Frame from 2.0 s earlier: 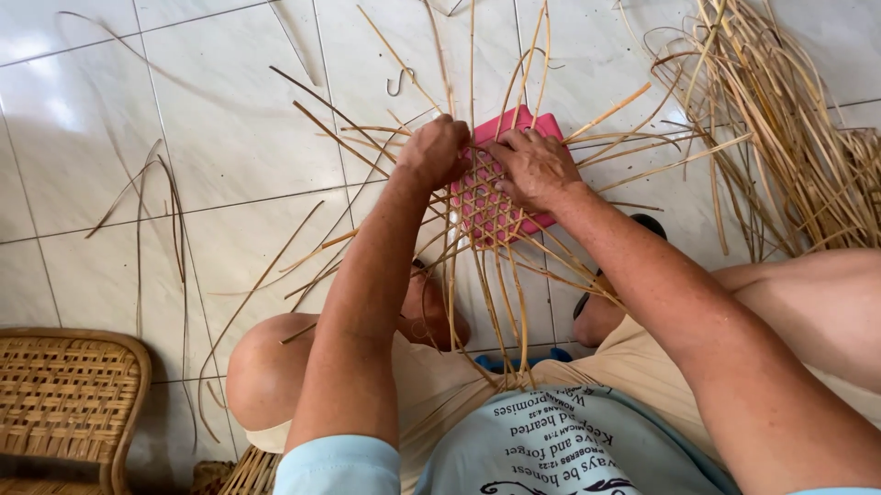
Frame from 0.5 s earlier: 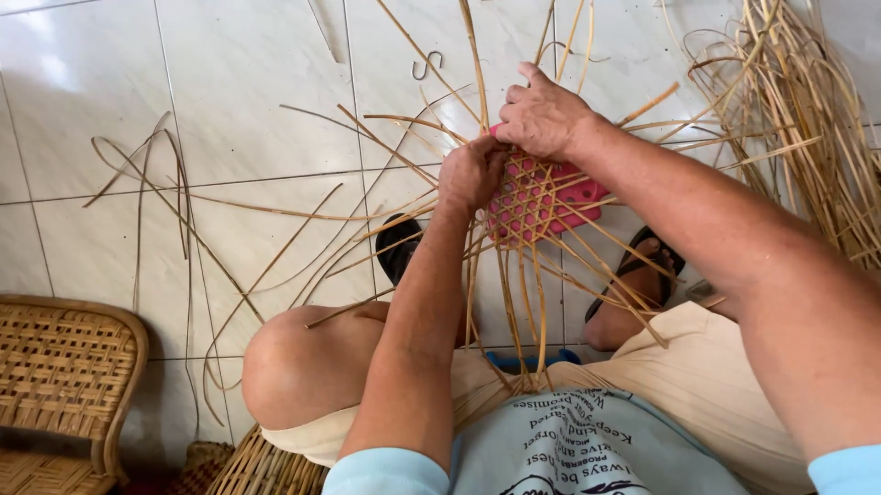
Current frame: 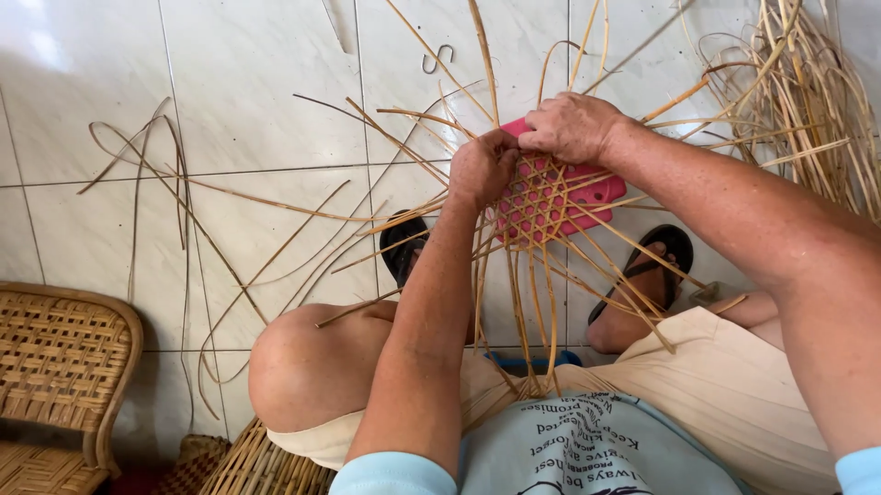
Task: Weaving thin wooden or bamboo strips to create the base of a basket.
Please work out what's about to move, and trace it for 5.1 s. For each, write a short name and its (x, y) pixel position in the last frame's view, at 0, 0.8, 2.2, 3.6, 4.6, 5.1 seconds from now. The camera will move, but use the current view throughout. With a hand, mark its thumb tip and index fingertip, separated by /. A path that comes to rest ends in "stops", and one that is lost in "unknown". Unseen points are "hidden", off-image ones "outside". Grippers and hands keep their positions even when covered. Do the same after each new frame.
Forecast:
left hand: (514, 152)/(512, 151) (540, 132)/(540, 129) (516, 94)/(526, 75) (557, 119)/(580, 99) (550, 120)/(567, 92) (520, 132)/(545, 115)
right hand: (538, 136)/(532, 140) (568, 132)/(564, 131) (569, 172)/(548, 138) (566, 174)/(554, 142) (565, 173)/(551, 139) (560, 172)/(548, 135)

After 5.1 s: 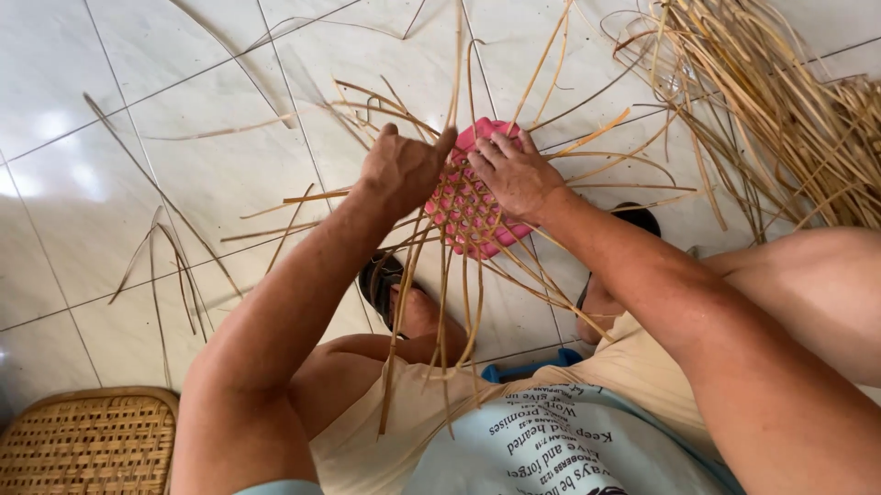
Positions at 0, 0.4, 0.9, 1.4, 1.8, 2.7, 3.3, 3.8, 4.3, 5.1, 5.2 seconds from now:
left hand: (424, 166)/(446, 144) (429, 107)/(434, 113) (426, 158)/(427, 146) (456, 145)/(447, 150) (452, 162)/(450, 162) (450, 175)/(451, 173) (456, 179)/(449, 156) (462, 184)/(450, 167) (462, 190)/(450, 163) stops
right hand: (491, 184)/(469, 155) (492, 193)/(470, 155) (493, 187)/(470, 157) (488, 185)/(471, 159) (489, 185)/(471, 161) (491, 160)/(478, 155) (471, 169)/(468, 158) (472, 171)/(474, 159) (438, 123)/(437, 95) (416, 140)/(426, 113) (419, 138)/(425, 116)

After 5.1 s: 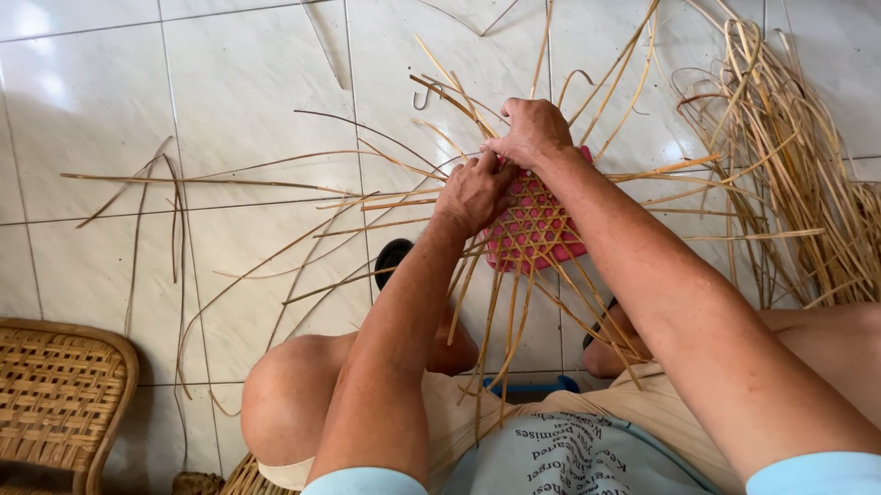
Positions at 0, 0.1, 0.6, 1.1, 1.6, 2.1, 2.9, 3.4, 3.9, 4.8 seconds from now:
woven bamboo strip basket base: (529, 220) (526, 220) (533, 216) (533, 214) (531, 214) (532, 219) (534, 212) (543, 217) stops
left hand: (515, 201)/(513, 171) (514, 201)/(513, 172) (514, 200)/(515, 169) (513, 199)/(518, 159) (515, 198)/(519, 160) (515, 197)/(523, 159) (511, 161)/(517, 156) (526, 220)/(535, 172) (539, 217)/(540, 163) (534, 216)/(539, 168)
right hand: (493, 140)/(507, 117) (494, 140)/(504, 120) (505, 129)/(496, 129) (525, 92)/(514, 113) (520, 70)/(514, 76) (527, 133)/(528, 133) (538, 152)/(529, 158) (554, 164)/(543, 161) (564, 157)/(562, 165) (559, 170)/(556, 166)

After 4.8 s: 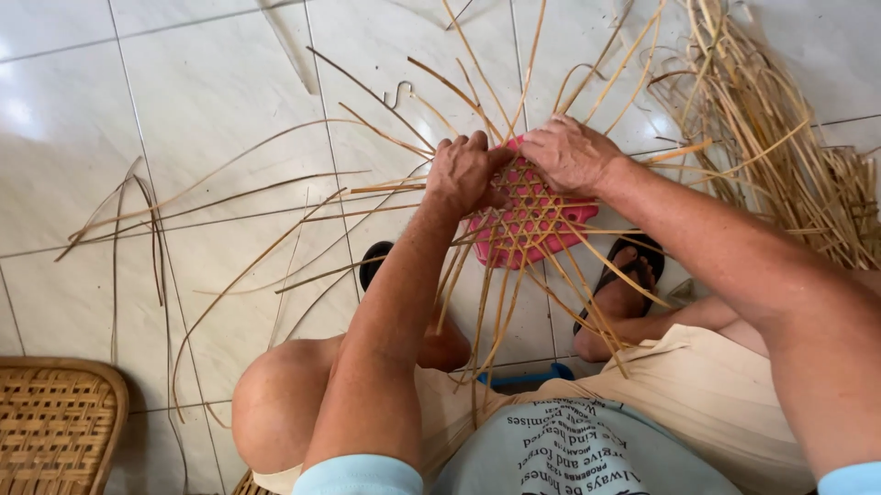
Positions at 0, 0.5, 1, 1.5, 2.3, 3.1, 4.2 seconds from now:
left hand: (510, 207)/(511, 157) (509, 206)/(507, 150) (512, 204)/(496, 152) (485, 160)/(485, 152) (498, 144)/(510, 139) (523, 115)/(541, 100) (483, 140)/(483, 139)
right hand: (532, 157)/(529, 153) (526, 187)/(528, 154) stops

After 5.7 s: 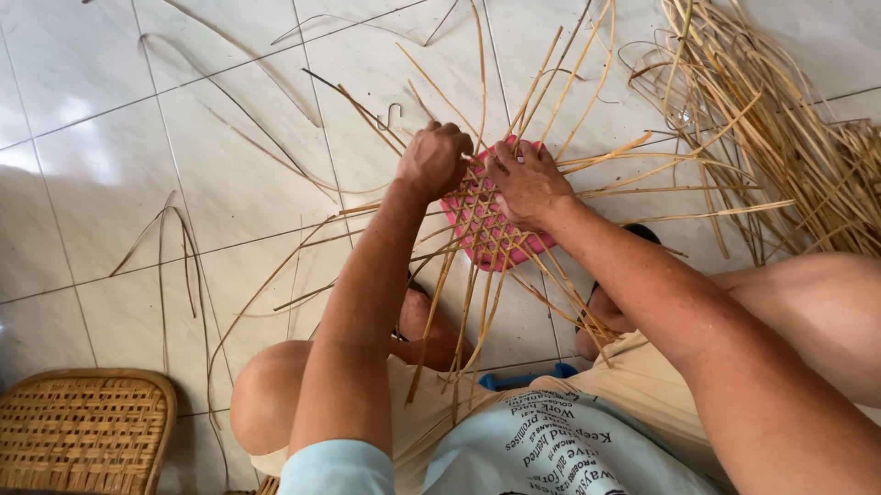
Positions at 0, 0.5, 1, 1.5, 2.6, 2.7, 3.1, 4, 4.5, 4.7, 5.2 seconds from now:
left hand: (463, 161)/(468, 158) (454, 168)/(455, 166) (456, 165)/(452, 160) (461, 169)/(459, 154) (386, 198)/(386, 187) (430, 193)/(429, 185) (454, 179)/(452, 165) (467, 150)/(466, 136) (473, 152)/(469, 158) (461, 158)/(461, 164) (468, 173)/(473, 161)
right hand: (499, 200)/(487, 161) (500, 199)/(488, 162) (499, 200)/(488, 163) (499, 198)/(486, 158) (492, 187)/(495, 167) (491, 187)/(493, 168) (489, 180)/(489, 172) (478, 174)/(481, 159) (479, 167)/(484, 162) (479, 174)/(483, 160) (476, 175)/(483, 159)

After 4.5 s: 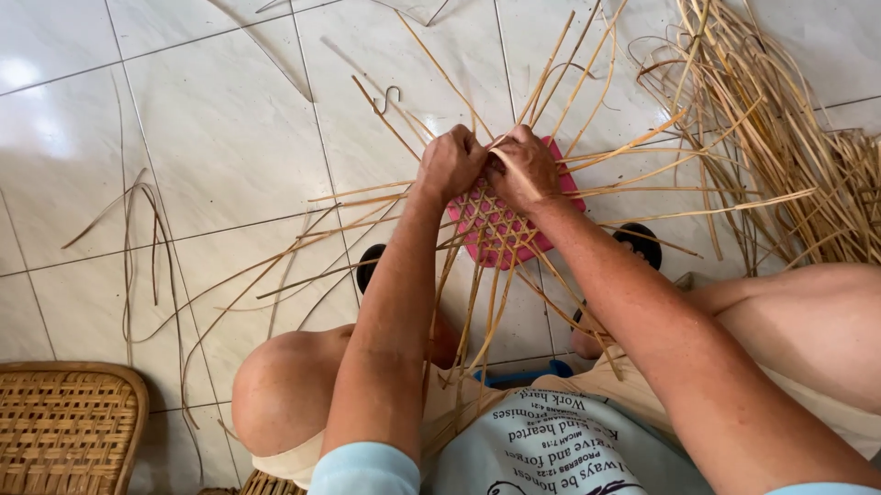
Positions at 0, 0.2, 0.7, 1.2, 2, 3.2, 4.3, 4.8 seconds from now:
left hand: (481, 146)/(475, 152) (469, 152)/(467, 158) (476, 169)/(481, 156) (469, 176)/(474, 153) (474, 171)/(471, 160) (471, 176)/(476, 159) (470, 184)/(476, 159) (477, 186)/(483, 159)
right hand: (485, 162)/(491, 157) (485, 169)/(491, 155) (482, 171)/(491, 154) (491, 155)/(490, 149) (465, 133)/(466, 101) (488, 136)/(486, 130) (498, 155)/(487, 158) (502, 159)/(498, 157)

